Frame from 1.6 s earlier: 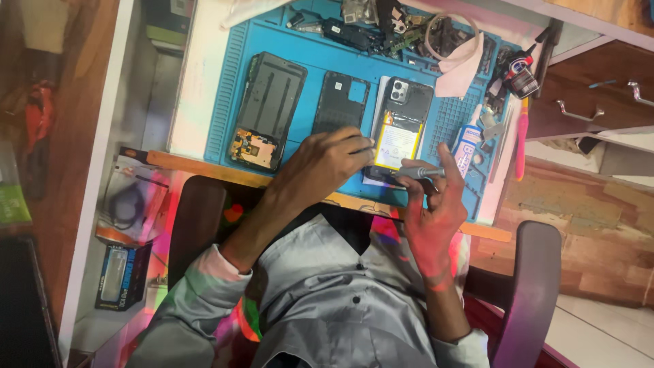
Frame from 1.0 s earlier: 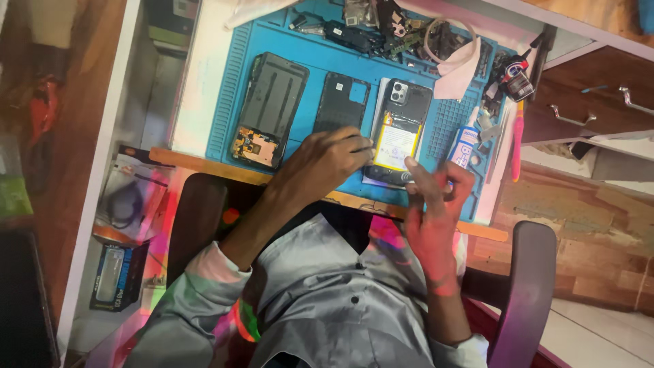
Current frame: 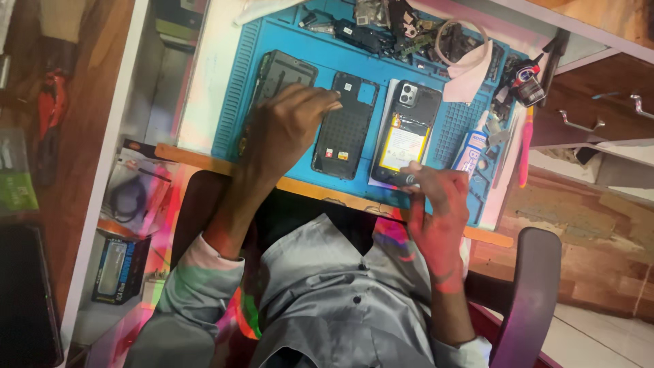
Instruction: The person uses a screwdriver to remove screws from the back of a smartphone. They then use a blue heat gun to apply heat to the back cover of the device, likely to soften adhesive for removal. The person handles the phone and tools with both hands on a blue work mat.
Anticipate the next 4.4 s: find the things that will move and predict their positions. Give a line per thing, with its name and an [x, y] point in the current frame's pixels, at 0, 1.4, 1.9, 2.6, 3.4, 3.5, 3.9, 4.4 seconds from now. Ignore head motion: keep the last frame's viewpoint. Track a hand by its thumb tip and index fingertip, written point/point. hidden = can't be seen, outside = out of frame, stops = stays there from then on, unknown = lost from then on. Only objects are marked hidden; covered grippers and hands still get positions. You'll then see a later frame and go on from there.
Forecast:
grey precision screwdriver: hidden [446, 158] [430, 158] [435, 162] [426, 172] [426, 172] hidden hidden
left hand: [331, 104]/[334, 94] [381, 169]/[379, 157] [377, 168]/[379, 157] [375, 167]/[374, 158] [367, 168]/[379, 154] stops
right hand: [420, 189]/[414, 162] [437, 159]/[493, 133] [420, 161]/[472, 133] [425, 165]/[481, 138] [415, 177]/[455, 147] [414, 178]/[452, 147] [412, 191]/[412, 163] [402, 191]/[411, 166]

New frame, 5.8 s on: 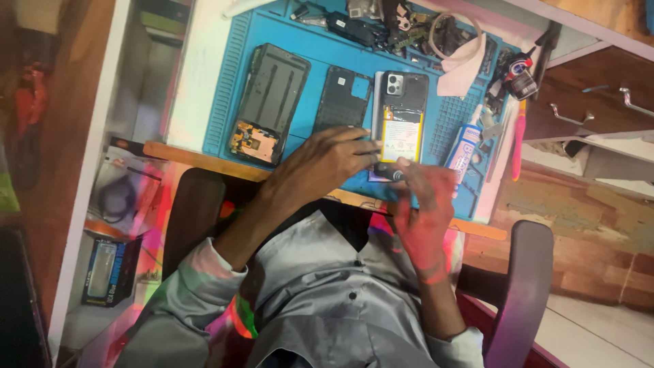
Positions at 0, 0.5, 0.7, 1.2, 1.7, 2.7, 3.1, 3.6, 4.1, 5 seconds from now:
grey precision screwdriver: hidden hidden [425, 170] [419, 157] [424, 163] [419, 182] [419, 165] [424, 150] stops
left hand: [360, 165]/[372, 155] [354, 163]/[359, 159] [366, 164]/[363, 158] [370, 166]/[369, 158] [362, 174]/[376, 136] [363, 162]/[377, 146] [368, 174]/[374, 152] [369, 175]/[374, 152] [370, 173]/[375, 152] [357, 167]/[359, 163]
right hand: [408, 188]/[406, 159] [405, 184]/[407, 159] [412, 173]/[454, 148] [410, 164]/[462, 133] [417, 170]/[464, 138] [406, 181]/[404, 149] [415, 172]/[449, 143] [411, 151]/[446, 122] [409, 152]/[445, 123] [411, 153]/[451, 125]

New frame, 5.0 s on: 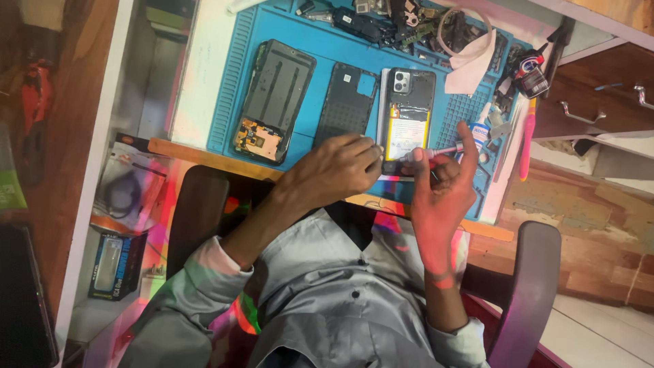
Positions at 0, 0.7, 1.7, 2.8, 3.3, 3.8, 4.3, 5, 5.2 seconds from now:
grey precision screwdriver: [433, 152] [435, 154] hidden hidden hidden hidden hidden [456, 132] [459, 127]
black phone back cover: [347, 104] [347, 104] [347, 104] [351, 103] [351, 81] [337, 63] [305, 77] [306, 99] [255, 87]
left hand: [364, 167]/[366, 163] [372, 167]/[377, 162] [361, 148]/[365, 140] [350, 113]/[329, 95] [331, 105]/[343, 80] [330, 89]/[316, 44] [303, 90]/[287, 47] [265, 60]/[307, 31] [207, 60]/[247, 21]
right hand: [419, 153]/[461, 125] [420, 153]/[465, 124] [401, 175]/[401, 150] [417, 175]/[414, 148] [416, 177]/[411, 151] [418, 177]/[413, 146] [407, 177]/[399, 158] [462, 120]/[474, 85] [525, 98]/[541, 80]

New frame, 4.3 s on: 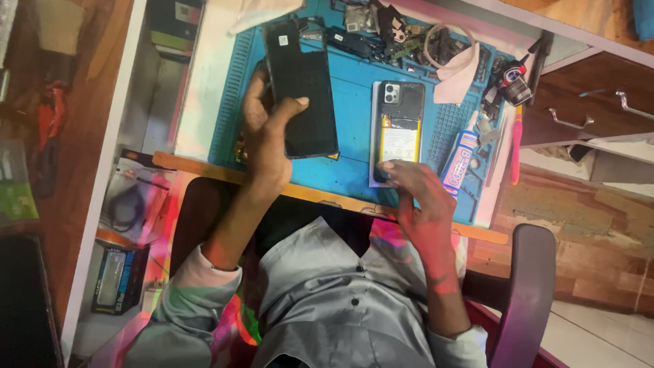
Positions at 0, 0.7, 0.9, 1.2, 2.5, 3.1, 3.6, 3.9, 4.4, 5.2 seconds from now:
black phone back cover: [301, 89] [301, 108] [255, 100] [293, 114] [307, 117] [316, 118] [316, 118] [318, 118] [318, 116] [329, 122]
blue electric tool with metal tip: hidden outside outside outside [362, 212] [363, 212] [360, 211] [360, 209] [362, 203] [380, 200]
left hand: [301, 102]/[285, 64] [265, 75]/[302, 48] [213, 77]/[248, 41] [254, 72]/[314, 68] [290, 82]/[348, 64] [304, 85]/[354, 70] [302, 83]/[353, 72] [304, 83]/[355, 72] [338, 106]/[358, 77] [346, 116]/[371, 109]
right hand: [401, 180]/[392, 161] [451, 125]/[460, 91] [509, 102]/[523, 85] [566, 73]/[580, 67] [360, 200]/[358, 173] [361, 194]/[350, 185] [358, 198]/[350, 183] [360, 202]/[353, 179] [363, 196]/[355, 172] [378, 195]/[372, 174]

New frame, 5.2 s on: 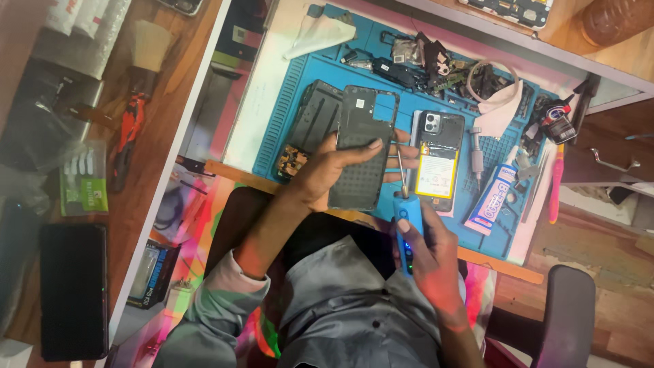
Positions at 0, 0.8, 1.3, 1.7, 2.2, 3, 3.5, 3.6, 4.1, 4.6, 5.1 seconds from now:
black phone back cover: [363, 148] [364, 150] [365, 151] [367, 150] [368, 152] [377, 158] [376, 159] [376, 159] [375, 162] [379, 164] [380, 167]
left hand: [380, 144]/[403, 138] [380, 145]/[402, 139] [383, 144]/[402, 136] [383, 145]/[403, 136] [385, 148]/[408, 133] [393, 156]/[416, 141] [392, 160]/[416, 147] [394, 159]/[417, 148] [396, 165]/[417, 154] [397, 164]/[418, 149] [400, 167]/[416, 126]
right hand: [403, 221]/[398, 199] [395, 225]/[393, 201] [395, 223]/[392, 202] [398, 222]/[397, 198] [398, 221]/[399, 199] [406, 215]/[408, 187] [401, 217]/[399, 195] [402, 215]/[398, 200] [398, 219]/[399, 196] [407, 216]/[406, 193] [409, 218]/[412, 189]

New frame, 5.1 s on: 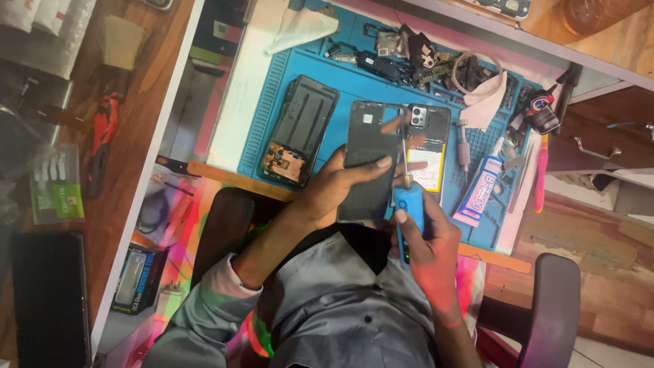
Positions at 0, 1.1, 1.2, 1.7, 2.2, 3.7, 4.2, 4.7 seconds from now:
black phone back cover: [370, 162] [366, 175] [367, 176] [369, 180] [374, 183] [366, 187] [363, 186] [369, 190]
left hand: [390, 161]/[405, 119] [386, 162]/[408, 127] [386, 164]/[408, 129] [390, 167]/[411, 131] [391, 169]/[413, 132] [386, 160]/[406, 143] [381, 157]/[401, 141] [388, 163]/[405, 147]
right hand: [400, 212]/[403, 183] [406, 215]/[410, 185] [408, 213]/[412, 185] [407, 211]/[409, 184] [407, 213]/[405, 186] [407, 224]/[404, 198] stops

